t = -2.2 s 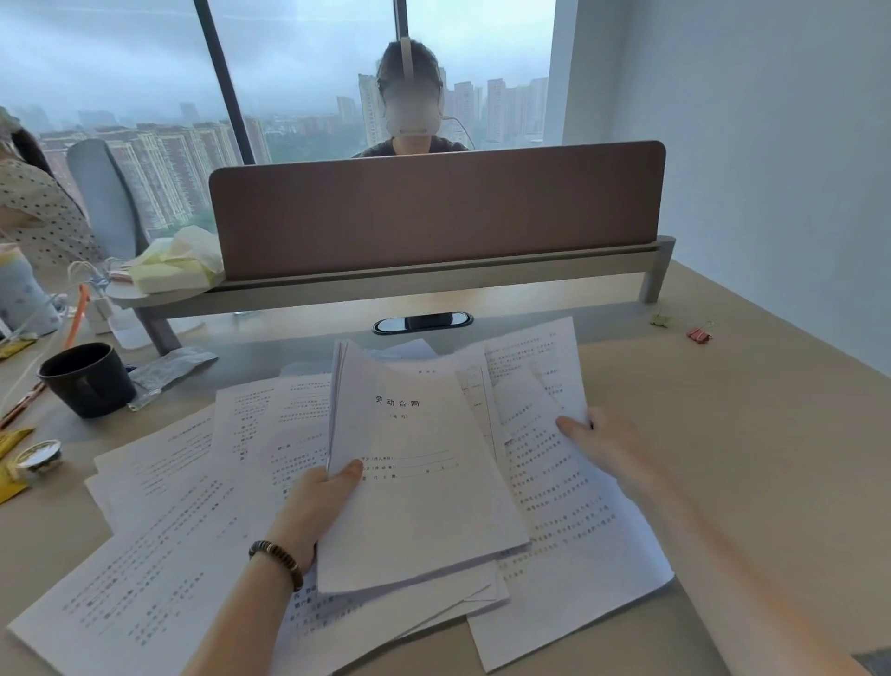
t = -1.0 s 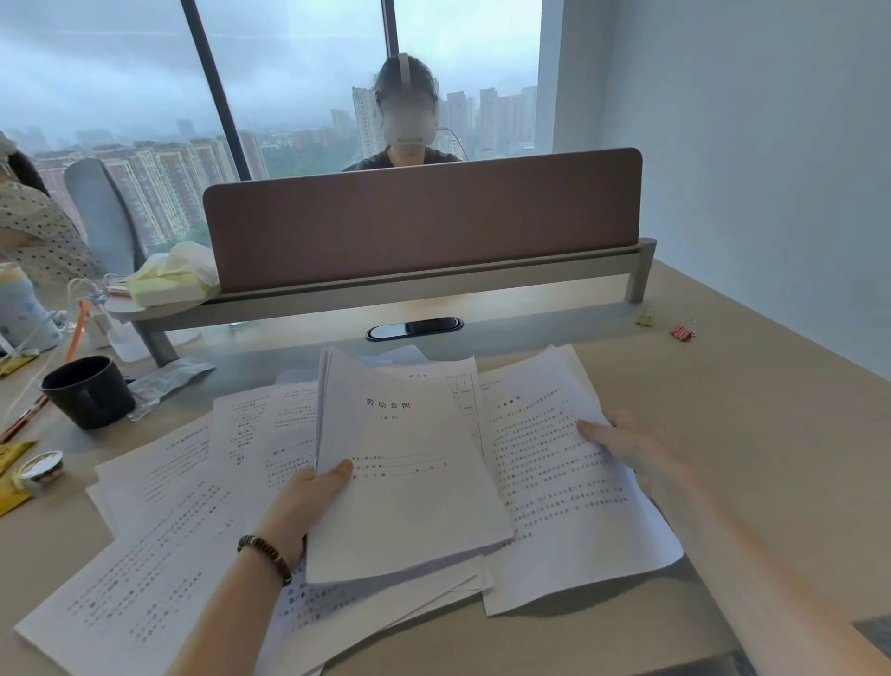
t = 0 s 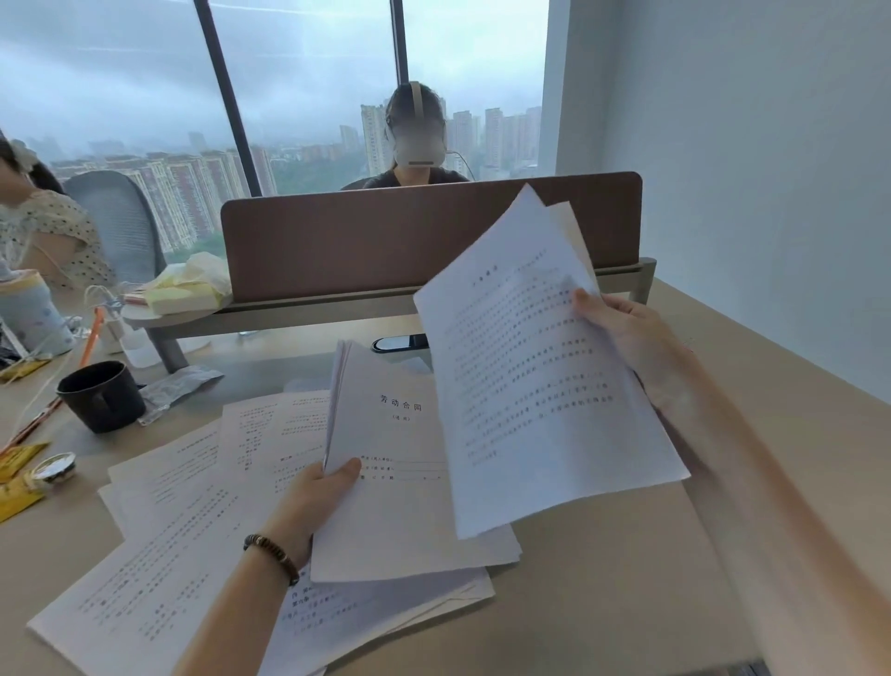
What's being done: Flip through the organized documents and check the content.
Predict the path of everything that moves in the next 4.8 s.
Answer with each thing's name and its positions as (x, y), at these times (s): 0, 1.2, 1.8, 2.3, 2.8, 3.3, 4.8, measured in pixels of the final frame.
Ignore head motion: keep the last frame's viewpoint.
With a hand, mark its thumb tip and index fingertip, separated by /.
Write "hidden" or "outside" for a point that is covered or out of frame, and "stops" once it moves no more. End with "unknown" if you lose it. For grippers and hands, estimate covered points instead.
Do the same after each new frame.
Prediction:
stack of printed documents: (394, 471) (460, 373) (460, 396) (457, 403) (457, 404) (455, 397) (355, 495)
sheets with printed table form: (260, 436) (260, 436) (260, 436) (260, 436) (260, 436) (260, 436) (450, 436)
left hand: (359, 464)/(366, 474) (406, 429)/(416, 417) (417, 442)/(418, 415) (424, 440)/(422, 409) (425, 447)/(418, 415) (416, 436)/(420, 419) (303, 492)/(315, 508)
right hand: (570, 295)/(555, 312) (530, 383)/(531, 364) (522, 366)/(533, 338) (523, 302)/(572, 227) (501, 383)/(501, 361) (491, 420)/(493, 413) (480, 440)/(500, 409)

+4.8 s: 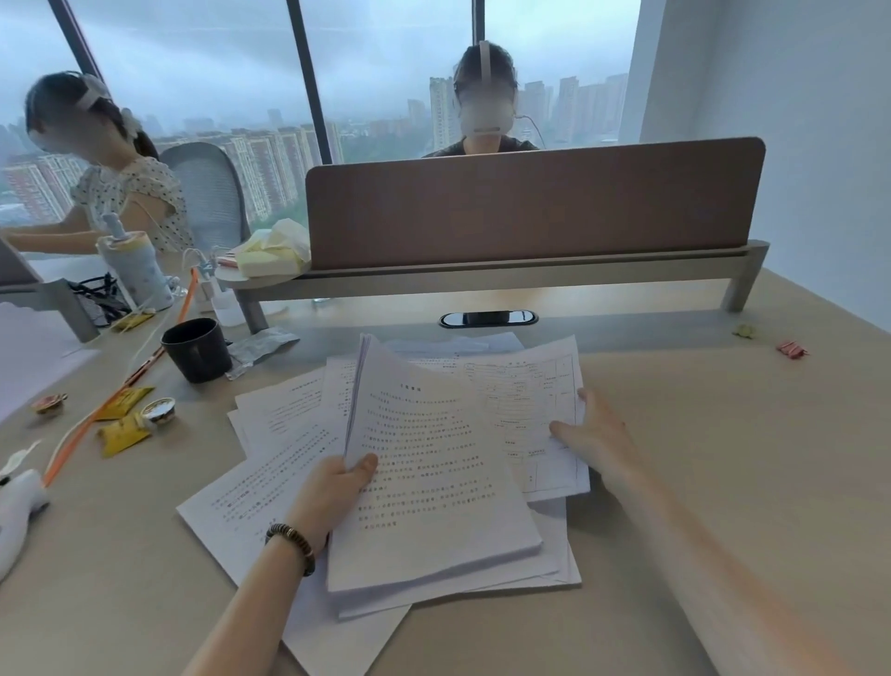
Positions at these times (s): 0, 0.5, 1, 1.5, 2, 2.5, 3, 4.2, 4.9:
stack of printed documents: (423, 467) (437, 462) (439, 466) (440, 465) (435, 470) (422, 443) (425, 450) (477, 442) (495, 448)
sheets with printed table form: (522, 418) (560, 411) (575, 411) (587, 396) (568, 292) (573, 389) (557, 400) (524, 421) hidden
left hand: (374, 458)/(384, 474) (391, 451)/(399, 469) (395, 455)/(401, 471) (396, 452)/(404, 470) (401, 445)/(408, 463) (413, 422)/(426, 439) (442, 426)/(449, 435) (435, 429)/(445, 434) (416, 419)/(436, 427)
right hand: (555, 426)/(576, 396) (583, 426)/(597, 422) (609, 440)/(607, 428) (618, 386)/(614, 384) (620, 273)/(605, 277) (617, 386)/(609, 384) (605, 400)/(605, 388) (599, 428)/(593, 436) (585, 434)/(585, 460)

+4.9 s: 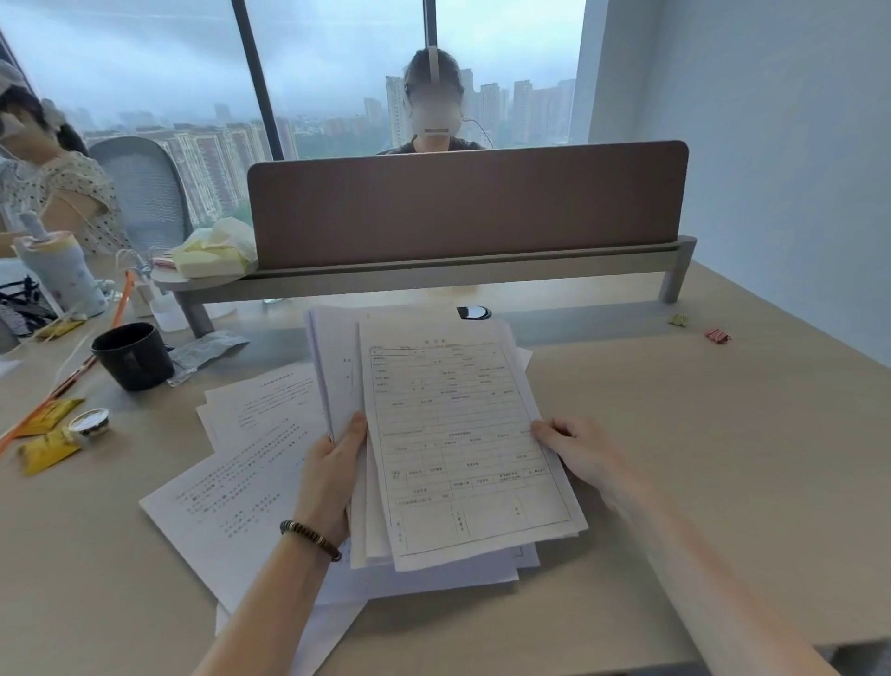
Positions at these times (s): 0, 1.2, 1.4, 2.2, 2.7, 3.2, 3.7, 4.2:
stack of printed documents: (445, 439) (444, 395) (455, 353) (445, 371) (358, 458) (388, 462) (378, 464) (376, 464)
printed contract sheets: (237, 498) (237, 498) (237, 498) (237, 498) (471, 470) (485, 455) (507, 433) (514, 384)
left hand: (366, 415)/(387, 422) (390, 416)/(401, 402) (391, 402)/(400, 379) (403, 405)/(410, 392) (305, 449)/(315, 462) (340, 453)/(347, 474) (332, 453)/(335, 473) (339, 455)/(339, 479)
right hand: (531, 421)/(532, 446) (526, 389)/(521, 371) (535, 374)/(535, 372) (513, 385)/(509, 371) (498, 438)/(510, 435) (482, 457)/(516, 398) (509, 396)/(504, 399) (537, 309)/(534, 313)

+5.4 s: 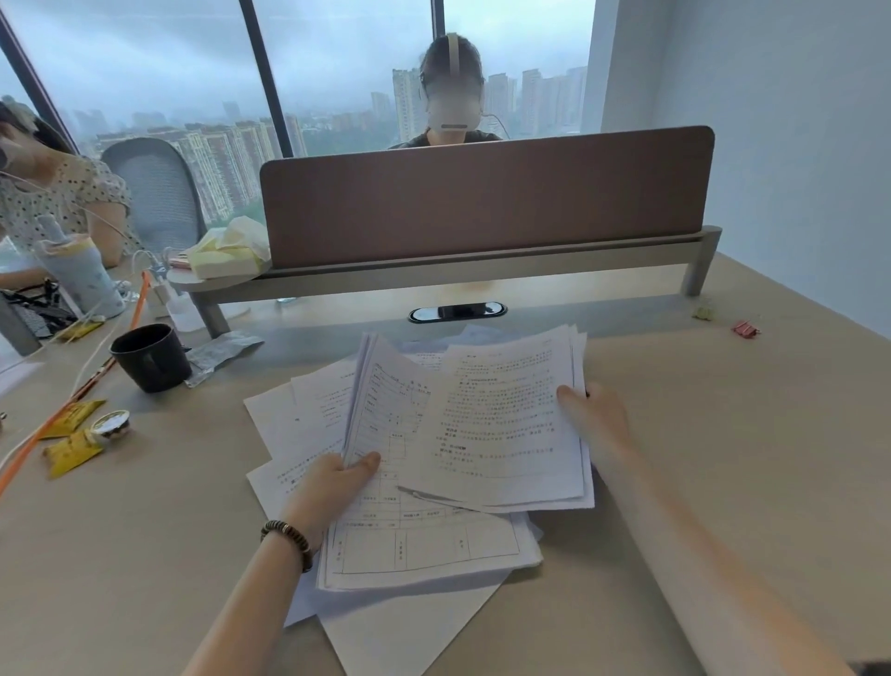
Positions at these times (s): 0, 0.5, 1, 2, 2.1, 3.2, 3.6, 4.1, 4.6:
stack of printed documents: (409, 474) (418, 481) (436, 518) (479, 356) (476, 361) (477, 374) (471, 386) (472, 380) (446, 417)
printed contract sheets: (501, 422) (516, 378) (497, 350) hidden hidden hidden hidden hidden hidden
left hand: (381, 452)/(381, 480) (392, 450)/(392, 475) (387, 455)/(393, 477) (417, 419)/(424, 403) (425, 423)/(427, 402) (432, 429)/(437, 394) (433, 432)/(435, 396) (434, 436)/(433, 405) (384, 413)/(403, 415)
right hand: (562, 392)/(555, 397) (556, 342)/(611, 318) (568, 301)/(568, 300) (563, 386)/(554, 357) (562, 387)/(554, 358) (580, 259)/(646, 164) (577, 261)/(564, 220) (521, 409)/(519, 384) (508, 384)/(507, 379)

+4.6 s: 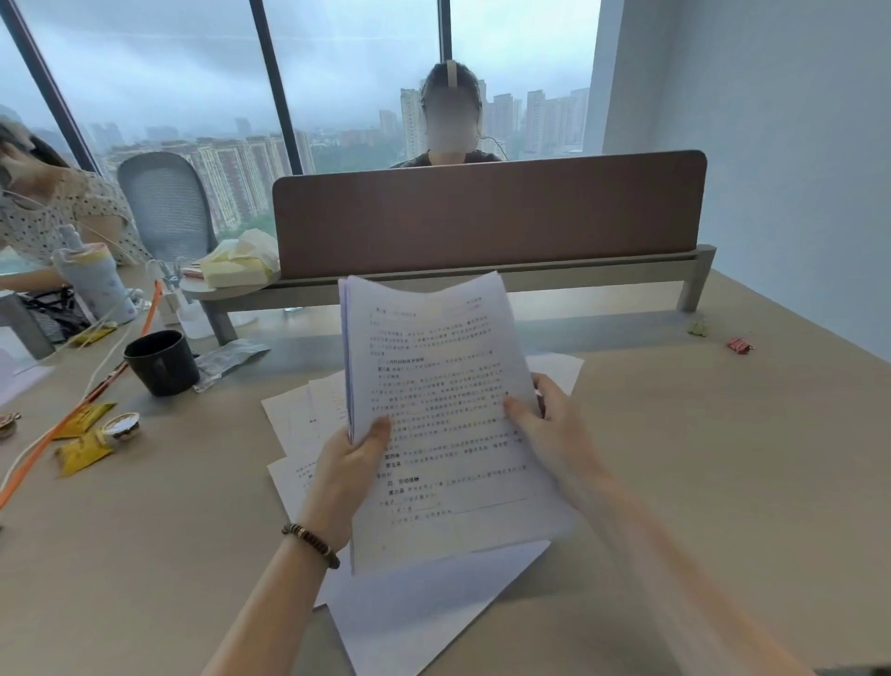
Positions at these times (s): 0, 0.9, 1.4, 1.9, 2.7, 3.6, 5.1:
stack of printed documents: (445, 422) (406, 471) (425, 466) (424, 467) (418, 465) (373, 449) (407, 458)
printed text and signature sheets: (554, 374) (508, 421) (510, 418) (504, 398) (533, 407) (518, 390) (511, 426)
left hand: (386, 417)/(404, 420) (357, 462)/(367, 473) (375, 455)/(385, 466) (374, 456)/(383, 466) (370, 456)/(379, 464) (370, 434)/(383, 449) (385, 439)/(400, 453)
right hand: (505, 392)/(504, 387) (514, 437)/(544, 404) (523, 421)/(542, 380) (508, 426)/(516, 417) (538, 422)/(558, 400) (559, 377)/(563, 357) (578, 434)/(573, 427)

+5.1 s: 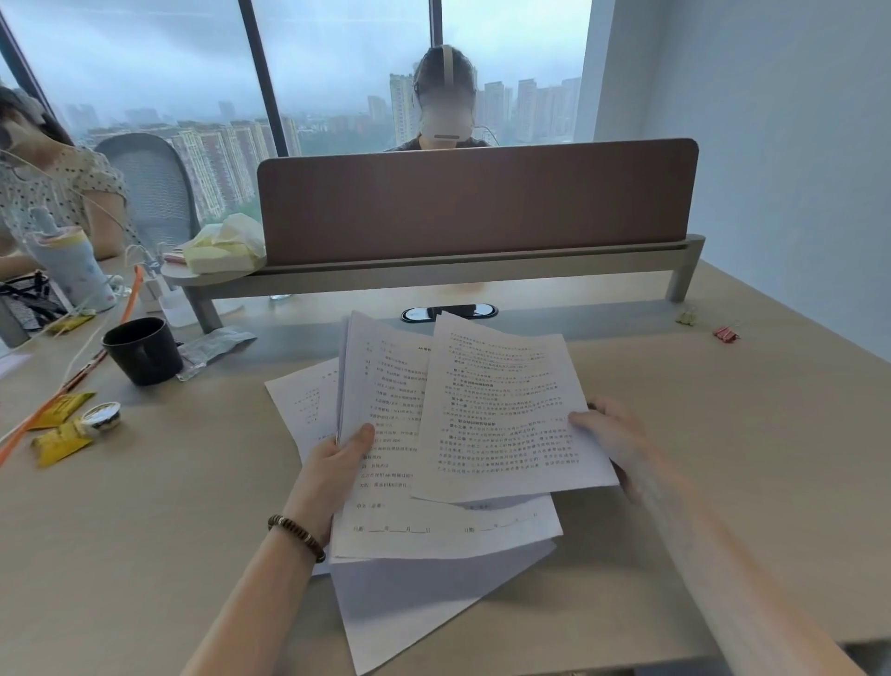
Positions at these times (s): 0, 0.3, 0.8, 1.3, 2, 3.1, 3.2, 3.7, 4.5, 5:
stack of printed documents: (397, 446) (395, 445) (423, 437) (451, 426) (448, 350) (455, 361) (455, 361) (458, 367) (453, 378) (457, 378)
printed text and signature sheets: (501, 414) (495, 416) (493, 431) hidden hidden hidden hidden hidden hidden hidden
left hand: (374, 427)/(390, 441) (372, 425)/(388, 434) (368, 426)/(385, 432) (397, 419)/(405, 416) (395, 411)/(402, 391) (408, 399)/(407, 378) (407, 399)/(409, 374) (411, 386)/(407, 358) (411, 403)/(410, 369) (414, 405)/(413, 375)
right hand: (568, 421)/(563, 415) (563, 421)/(550, 414) (553, 432)/(545, 429) (524, 423)/(508, 421) (538, 392)/(522, 369) (540, 362)/(585, 290) (538, 354)/(592, 280) (541, 335)/(610, 254) (559, 286)/(562, 234) (541, 301)/(601, 232)

